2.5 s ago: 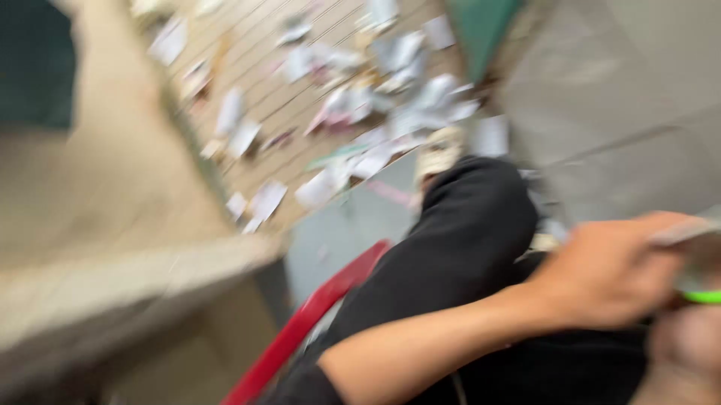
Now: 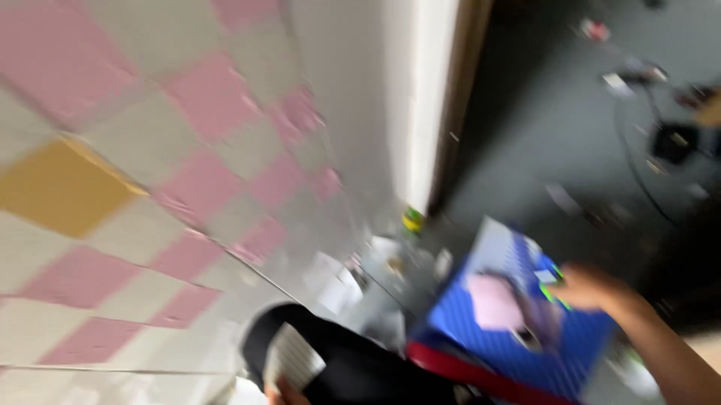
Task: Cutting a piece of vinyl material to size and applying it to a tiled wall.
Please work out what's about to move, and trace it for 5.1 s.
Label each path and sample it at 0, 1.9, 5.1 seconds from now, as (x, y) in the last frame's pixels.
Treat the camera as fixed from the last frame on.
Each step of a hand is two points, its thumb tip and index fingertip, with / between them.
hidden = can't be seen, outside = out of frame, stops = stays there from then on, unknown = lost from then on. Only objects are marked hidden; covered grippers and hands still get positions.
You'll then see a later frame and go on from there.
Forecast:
vinyl piece with white grid backing: (293, 358) (366, 325) (357, 118)
green-handled scissors: (552, 289) (466, 228) hidden
left hand: (276, 381)/(271, 387) (349, 338)/(352, 337) (351, 120)/(353, 134)
right hand: (545, 292)/(566, 301) (453, 228)/(463, 233) unknown

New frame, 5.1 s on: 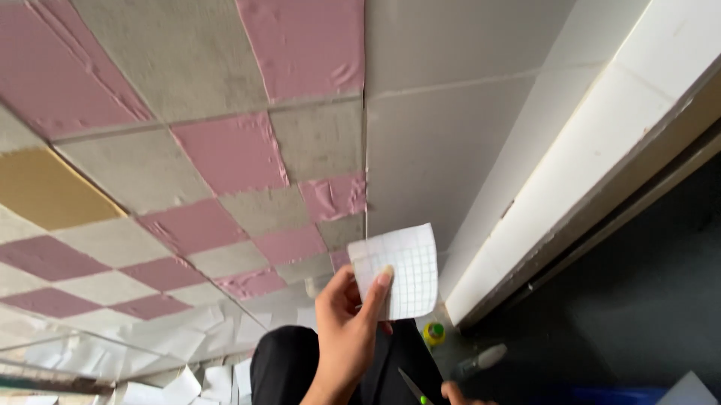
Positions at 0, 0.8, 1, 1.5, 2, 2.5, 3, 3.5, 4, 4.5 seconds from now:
vinyl piece with white grid backing: (397, 273) outside outside outside outside outside (426, 384) outside outside (370, 343)
left hand: (387, 273)/(381, 288) outside/(411, 361) outside/(440, 388) (405, 401)/(425, 374) (398, 391)/(417, 367) (378, 371)/(388, 355) (355, 354)/(344, 332) outside outside (328, 404)/outside

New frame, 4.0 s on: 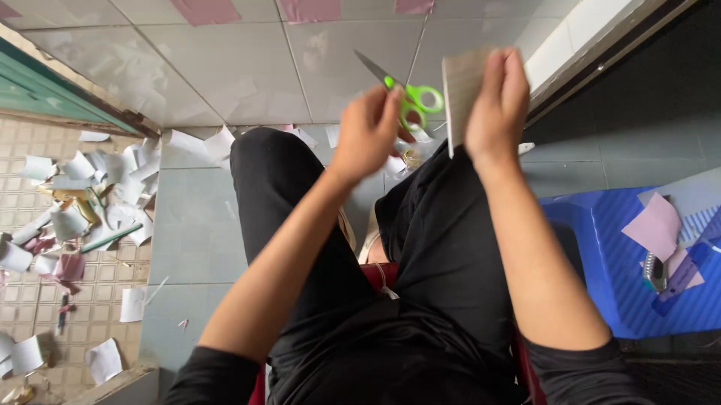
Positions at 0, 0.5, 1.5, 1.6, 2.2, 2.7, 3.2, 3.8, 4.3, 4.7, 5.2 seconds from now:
vinyl piece with white grid backing: (463, 99) (425, 54) (408, 67) (408, 50) outside outside outside outside outside stops
green-handled scissors: (402, 93) (355, 176) (367, 157) stops
left hand: (400, 90)/(412, 107) (353, 162)/(347, 173) (408, 3)/(407, 24) outside outside outside outside outside outside outside outside
right hand: (498, 56)/(486, 79) (460, 25)/(451, 41) (430, 30)/(427, 38) (424, 16)/(419, 24) outside outside outside outside outside outside outside

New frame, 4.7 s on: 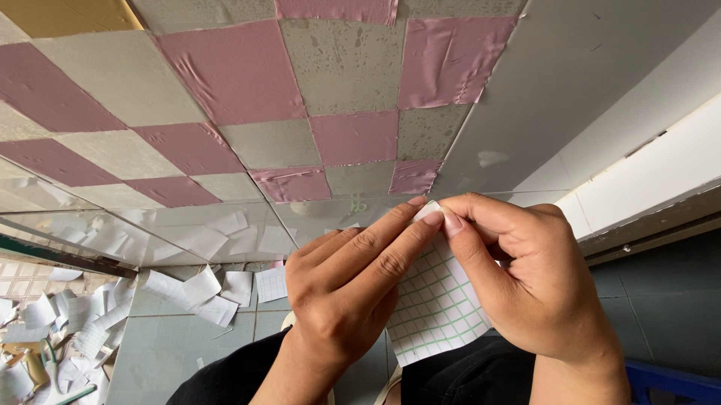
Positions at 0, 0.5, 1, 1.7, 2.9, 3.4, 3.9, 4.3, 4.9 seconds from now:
vinyl piece with white grid backing: (435, 292) (435, 295) (437, 297) (439, 299) (418, 201) (447, 311) (450, 306) (446, 308) (452, 311)
right hand: (447, 219)/(431, 237) (448, 218)/(446, 252) (451, 220)/(447, 254) (451, 225)/(436, 249) (436, 197)/(423, 200) (460, 229)/(435, 235) (465, 228)/(445, 247) (462, 230)/(439, 243) (465, 236)/(445, 249)

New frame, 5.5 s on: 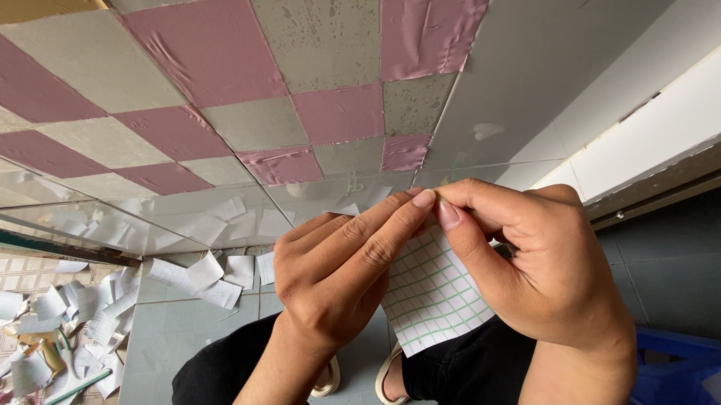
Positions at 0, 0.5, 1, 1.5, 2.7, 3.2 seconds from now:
left hand: (390, 222)/(422, 200) (388, 230)/(425, 204) (393, 228)/(427, 207) (396, 227)/(428, 203) (437, 255)/(400, 158) (403, 209)/(413, 200)
right hand: (447, 207)/(432, 227) (445, 207)/(428, 225) (445, 211)/(433, 232) (448, 209)/(431, 227) (423, 236)/(426, 191) (437, 196)/(435, 200)

